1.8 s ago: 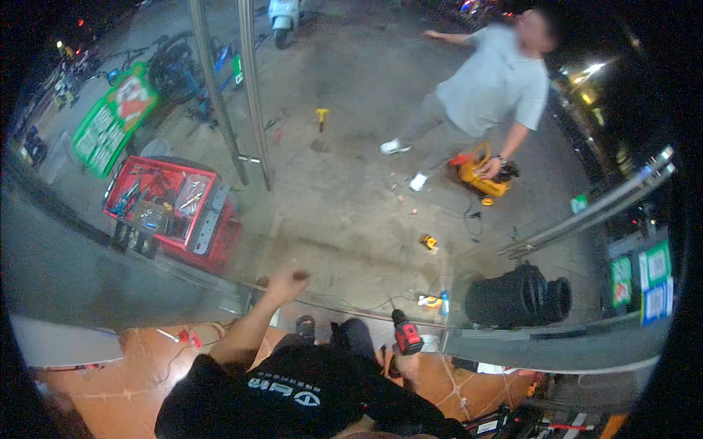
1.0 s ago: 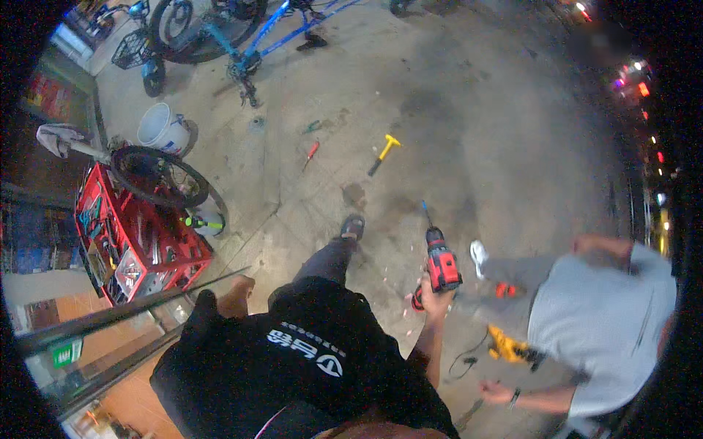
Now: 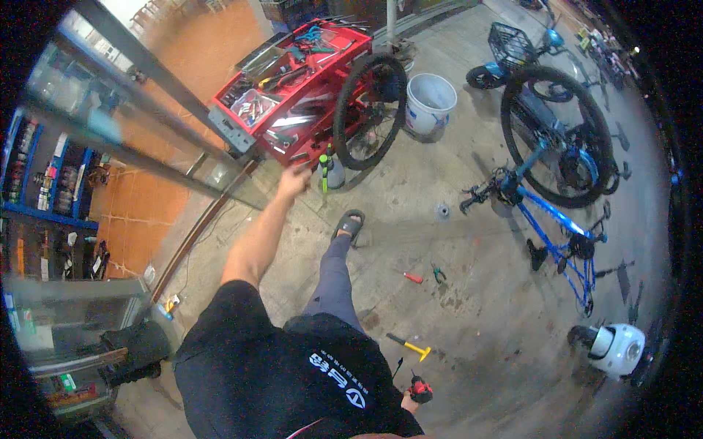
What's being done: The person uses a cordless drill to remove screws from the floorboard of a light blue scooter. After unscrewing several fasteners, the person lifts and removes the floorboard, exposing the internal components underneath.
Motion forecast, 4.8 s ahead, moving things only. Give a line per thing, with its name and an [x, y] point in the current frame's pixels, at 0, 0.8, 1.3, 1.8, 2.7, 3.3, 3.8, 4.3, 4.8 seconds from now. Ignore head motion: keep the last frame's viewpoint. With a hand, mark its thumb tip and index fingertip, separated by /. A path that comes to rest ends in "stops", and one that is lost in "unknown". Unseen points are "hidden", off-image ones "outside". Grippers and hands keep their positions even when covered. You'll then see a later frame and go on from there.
red and black cordless drill: [420, 391] [431, 388] [411, 386] [505, 426] outside [572, 430] [575, 403] [579, 397] [580, 393]
red-handled screwdriver: hidden hidden hidden hidden hidden [564, 393] [544, 391] [528, 389] [533, 390]
left hand: [311, 174]/[310, 170] [323, 47]/[325, 53] [368, 132]/[368, 131] [502, 274]/[499, 270] [529, 362]/[528, 363] [564, 393]/[563, 390] [544, 391]/[543, 387] [525, 393]/[523, 391] [566, 390]/[563, 389]
right hand: [406, 391]/[411, 390] [415, 386]/[420, 388] [403, 374]/[401, 382] [505, 419]/[509, 423] outside [571, 429]/[571, 426] [573, 406]/[574, 403] [576, 401]/[578, 398] [576, 398]/[579, 394]

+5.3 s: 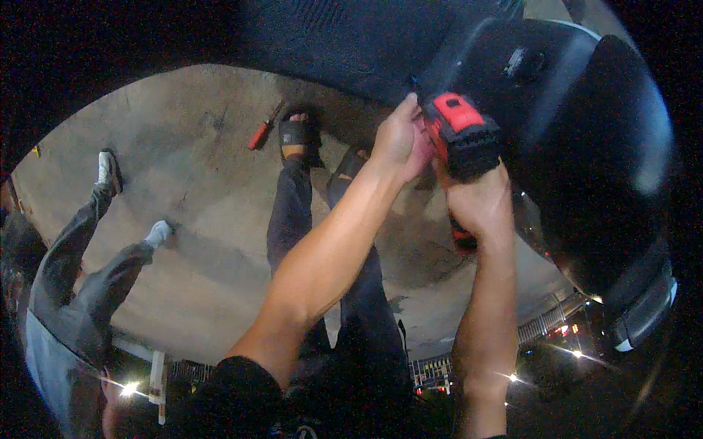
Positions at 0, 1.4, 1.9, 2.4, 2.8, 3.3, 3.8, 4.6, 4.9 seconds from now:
red and black cordless drill: [459, 134] [461, 155] [479, 166] [486, 140] [497, 60] [508, 32] [507, 31] [516, 7] [519, 10]
left hand: [412, 93]/[441, 94] [409, 104]/[408, 79] [402, 105]/[400, 101] [410, 98]/[410, 91] [411, 91]/[409, 86] [404, 96]/[405, 92] [402, 93]/[403, 87] [404, 92]/[406, 85] [408, 73]/[403, 65]
right hand: [441, 162]/[463, 125] [442, 187]/[454, 159] [431, 196]/[461, 173] [458, 166]/[469, 155] [468, 71]/[459, 85] [484, 40]/[472, 55] [485, 43]/[471, 62] [496, 14]/[501, 44] [496, 20]/[500, 43]

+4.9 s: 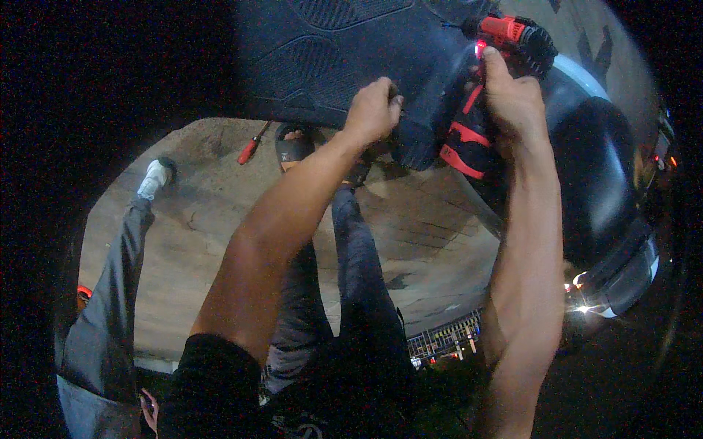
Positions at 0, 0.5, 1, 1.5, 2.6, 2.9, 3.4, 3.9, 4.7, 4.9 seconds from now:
red and black cordless drill: [506, 44] [496, 60] [518, 102] [522, 145] [332, 123] [340, 132] stops
left hand: [398, 99]/[392, 91] [438, 33]/[437, 12] [451, 23]/[445, 23] [430, 47]/[423, 43] [261, 137]/[263, 133] [265, 151]/[264, 145] [197, 96]/[179, 92] [186, 91]/[172, 96] [228, 101]/[255, 73] [258, 85]/[278, 77]
right hand: [483, 56]/[485, 75] [478, 67]/[473, 86] [493, 120]/[496, 115] [481, 177]/[486, 153] [348, 128]/[337, 115] [340, 156]/[334, 142] [387, 104]/[396, 85] [399, 88]/[423, 69] [453, 89]/[460, 65] [452, 84]/[460, 59]

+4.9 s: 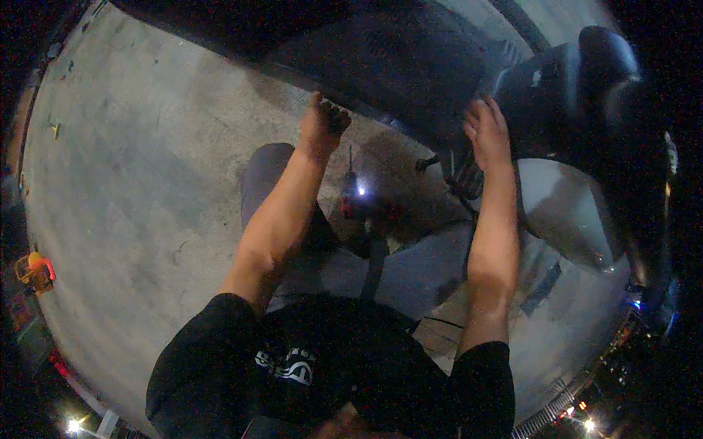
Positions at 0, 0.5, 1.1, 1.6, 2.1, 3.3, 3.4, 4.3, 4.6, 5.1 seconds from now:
black scooter floorboard panel: [395, 53] [395, 53] [394, 50] [393, 45] [387, 42] [396, 43] [397, 43] [394, 51] [390, 52] [401, 71]
left hand: [316, 92]/[333, 97] [362, 100]/[368, 101] [359, 104]/[358, 106] [360, 93]/[363, 99] [362, 94]/[366, 98] [377, 91]/[377, 102] [379, 92]/[379, 102] [407, 114]/[403, 126] [406, 118]/[398, 131] [383, 120]/[382, 126]
right hand: [479, 100]/[484, 98] [484, 110]/[489, 105] [472, 68]/[477, 76] [465, 64]/[466, 70] [470, 50]/[480, 69] [472, 75]/[478, 87] [472, 77]/[476, 88] [457, 85]/[455, 94] [469, 80]/[464, 85] [480, 84]/[478, 90]

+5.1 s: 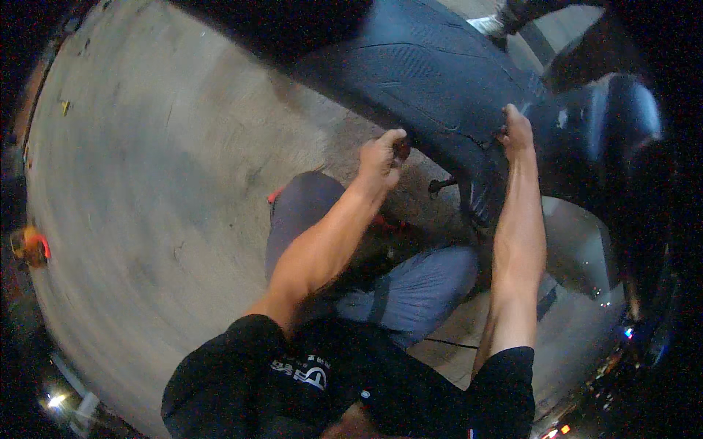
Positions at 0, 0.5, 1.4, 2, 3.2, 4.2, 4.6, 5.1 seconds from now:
black scooter floorboard panel: [423, 79] [452, 68] [423, 62] [423, 64] [435, 69] [415, 79] [413, 60] [402, 52]
left hand: [400, 129]/[398, 135] [425, 131]/[415, 130] [411, 121]/[406, 126] [403, 118]/[401, 127] [402, 175]/[392, 168] [469, 131]/[477, 132] [499, 122]/[496, 122] [507, 126]/[500, 131]
right hand: [504, 105]/[501, 110] [520, 110]/[518, 116] [484, 111]/[503, 109] [484, 106]/[497, 105] [492, 110]/[500, 111] [472, 143]/[469, 136] [479, 146]/[474, 146] [489, 133]/[481, 148]

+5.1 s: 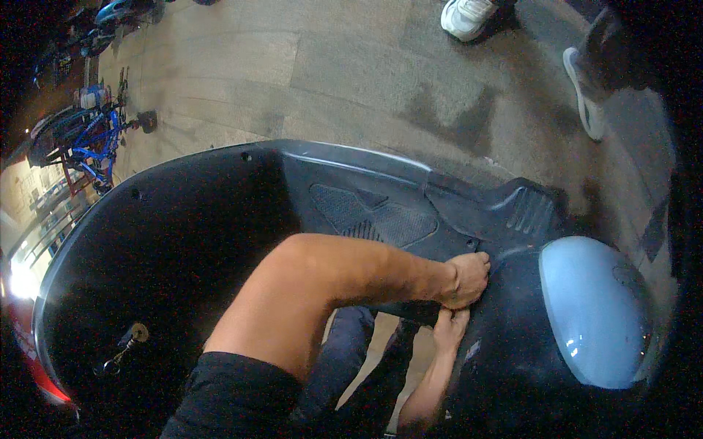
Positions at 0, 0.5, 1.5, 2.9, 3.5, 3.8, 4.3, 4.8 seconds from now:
black scooter floorboard panel: [379, 228] [379, 225] [377, 219] [382, 253] [382, 252] [388, 259] [383, 259] [388, 251]
left hand: [459, 297]/[462, 289] [454, 295]/[458, 283] [467, 281]/[468, 271] [437, 200]/[429, 167] [432, 212]/[441, 162] [414, 212]/[423, 161] [424, 206]/[404, 161] [426, 200]/[409, 157]
right hand: [444, 301]/[450, 296] [446, 285]/[465, 275] [465, 285]/[456, 279] [458, 261]/[461, 256] [459, 268]/[462, 264] [458, 273]/[465, 271] [456, 273]/[464, 272] [470, 266]/[463, 272]

